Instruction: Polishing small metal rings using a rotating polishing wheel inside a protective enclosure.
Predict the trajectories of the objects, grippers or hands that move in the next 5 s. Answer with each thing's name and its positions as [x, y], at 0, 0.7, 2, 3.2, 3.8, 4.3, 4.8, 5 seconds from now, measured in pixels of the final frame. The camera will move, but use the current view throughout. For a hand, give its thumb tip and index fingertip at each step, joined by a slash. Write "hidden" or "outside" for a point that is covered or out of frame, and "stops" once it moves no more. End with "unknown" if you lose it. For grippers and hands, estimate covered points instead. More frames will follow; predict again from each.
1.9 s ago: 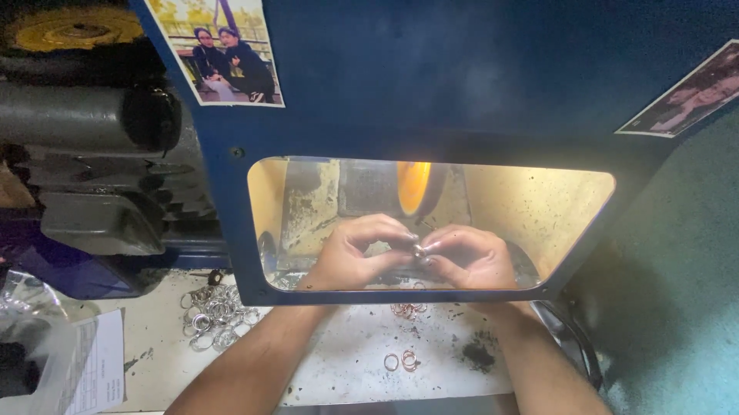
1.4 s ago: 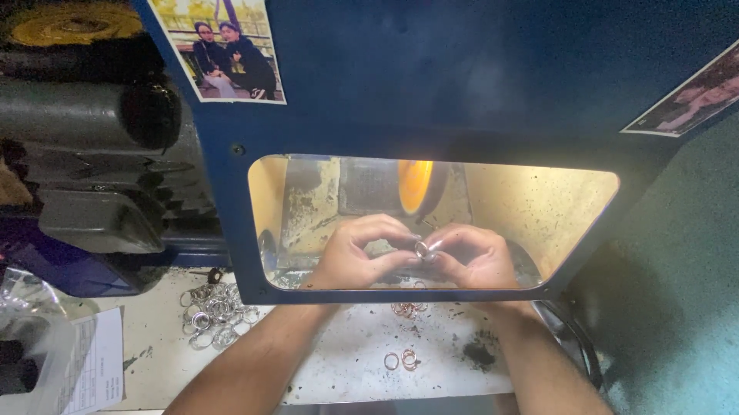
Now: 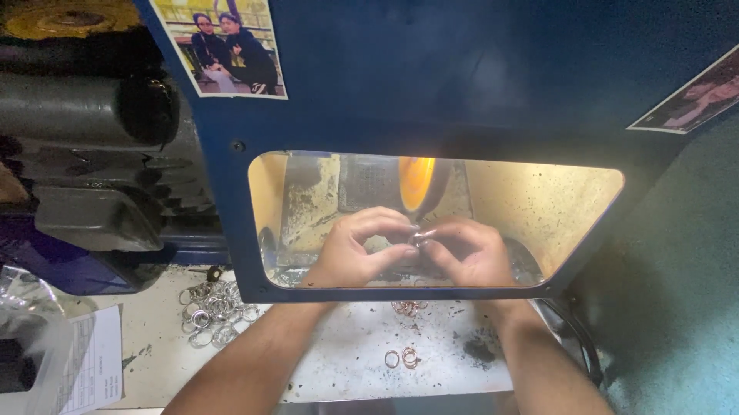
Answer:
small shiny metal ring: [416, 237] [415, 232] [411, 210] [411, 213] [418, 231] [411, 215] stops
left hand: [417, 252]/[418, 230] [410, 235]/[414, 228] [402, 211]/[402, 203] [404, 215]/[402, 205] [411, 233]/[416, 230] [405, 213]/[408, 213] stops
right hand: [422, 239]/[417, 234] [419, 230]/[421, 216] [411, 214]/[413, 218] [407, 217]/[410, 221] [420, 234]/[424, 224] [403, 211]/[406, 213] [403, 212]/[404, 211] [401, 210]/[402, 206]

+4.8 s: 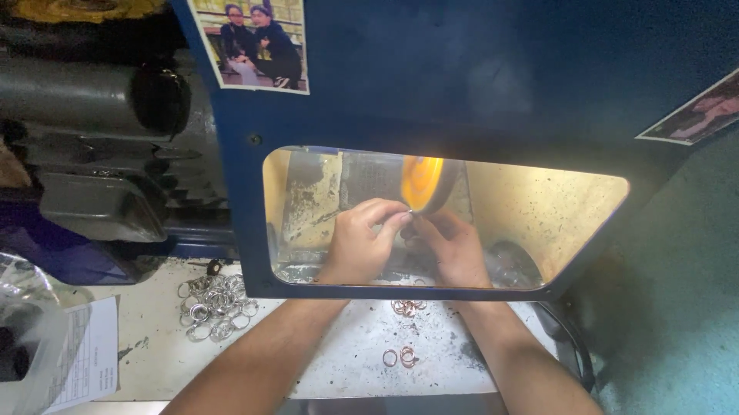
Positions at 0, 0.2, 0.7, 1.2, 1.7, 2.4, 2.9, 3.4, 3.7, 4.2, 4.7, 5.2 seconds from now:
small shiny metal ring: [412, 212] [411, 212] [418, 216] [424, 238] [425, 239] [415, 216] [419, 238] [422, 239] [422, 238] [421, 233] [423, 222] [423, 222]
left hand: [407, 212]/[411, 212] [409, 214]/[410, 211] [413, 214]/[415, 211] [420, 235]/[422, 234] [422, 241]/[421, 234] [411, 216]/[415, 215] [416, 233]/[420, 231] [420, 239]/[421, 235] [418, 237]/[421, 231] [410, 231]/[410, 223] [418, 228]/[422, 222] [418, 229]/[421, 224]
right hand: [408, 213]/[408, 212] [407, 211]/[407, 207] [415, 214]/[413, 219] [428, 242]/[432, 237] [430, 244]/[433, 237] [411, 217]/[411, 221] [421, 244]/[425, 236] [422, 240]/[427, 232] [424, 240]/[427, 230] [420, 237]/[424, 230] [422, 225]/[426, 220] [419, 226]/[424, 220]

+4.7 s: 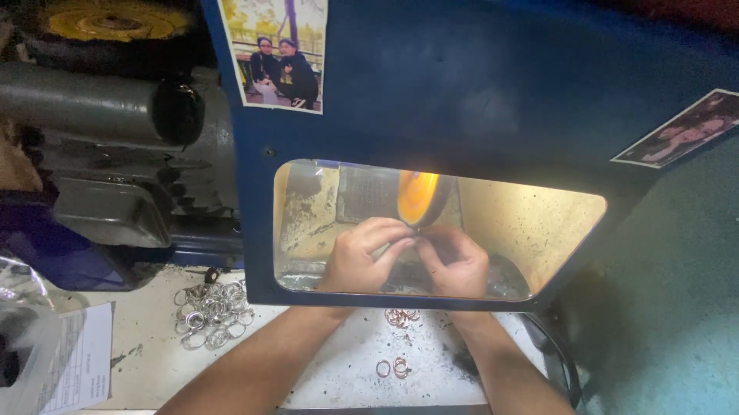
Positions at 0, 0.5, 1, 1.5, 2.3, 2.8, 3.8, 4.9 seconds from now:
small shiny metal ring: [417, 233] [417, 233] [417, 233] [420, 235] [422, 232] [415, 249] [407, 228] [409, 240]
right hand: [415, 236]/[420, 232] [413, 237]/[417, 231] [415, 235]/[420, 231] [416, 243]/[422, 236] [416, 236]/[423, 233] [417, 256]/[415, 248] [405, 231]/[404, 227] [407, 247]/[412, 240]

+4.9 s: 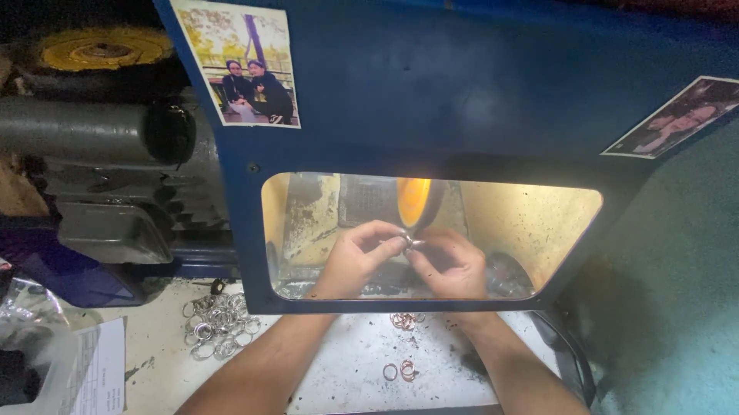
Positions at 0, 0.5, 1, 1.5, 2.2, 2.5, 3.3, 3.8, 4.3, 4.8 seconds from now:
small shiny metal ring: [409, 242] [413, 233] [418, 236] [412, 233] [415, 232] [417, 245] [404, 227] [411, 232] stops
right hand: [407, 249]/[412, 242] [410, 238]/[414, 234] [413, 242]/[417, 235] [416, 235]/[420, 231] [418, 237]/[422, 233] [416, 250]/[420, 244] [403, 233]/[401, 230] [405, 235]/[404, 232] [402, 227]/[402, 224] [410, 235]/[412, 229]

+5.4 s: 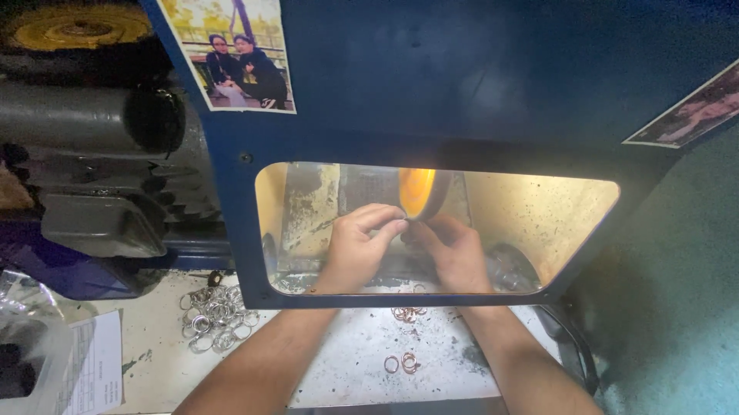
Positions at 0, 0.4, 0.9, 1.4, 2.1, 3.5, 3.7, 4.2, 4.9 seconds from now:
small shiny metal ring: [409, 219] [406, 218] [415, 223] [412, 220] [423, 292] hidden hidden hidden hidden
small shiny metal ring: [391, 364] [391, 364] [391, 364] [391, 364] [391, 364] [391, 364] [389, 362] [401, 312] [416, 244]
left hand: [405, 221]/[409, 216] [404, 220]/[404, 211] [410, 225]/[413, 219] [408, 224]/[406, 214] [392, 226]/[396, 238] [391, 218]/[397, 235] [392, 220]/[397, 237] [394, 220]/[396, 236] [410, 250]/[415, 240]
right hand: [404, 219]/[406, 221] [402, 217]/[403, 221] [406, 226]/[408, 219] [408, 219]/[411, 213] [418, 290]/[411, 290] [401, 347]/[395, 329] [388, 366]/[388, 348] [385, 348]/[378, 328] [422, 248]/[425, 237]

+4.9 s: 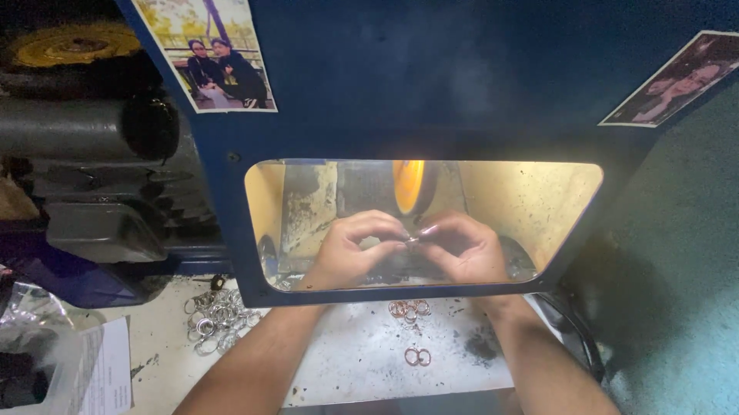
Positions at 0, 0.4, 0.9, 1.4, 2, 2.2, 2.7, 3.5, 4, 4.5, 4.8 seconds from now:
small shiny metal ring: [411, 240] [410, 243] [409, 239] [409, 236] [405, 243] [404, 237] [407, 236] [402, 213] stops
left hand: [405, 245]/[409, 235] [402, 243]/[407, 234] [403, 243]/[409, 234] [402, 244]/[405, 238] [400, 247]/[405, 240] [402, 248]/[405, 230] [400, 237]/[404, 228] [399, 217]/[399, 209] [402, 220]/[408, 216] [397, 215]/[401, 210] [400, 216]/[402, 215]
right hand: [418, 244]/[420, 232] [416, 248]/[421, 231] [416, 242]/[415, 229] [410, 241]/[409, 230] [406, 241]/[408, 233] [408, 237]/[410, 236] [411, 236]/[412, 229] [397, 216]/[398, 215] [407, 220]/[407, 220] stops

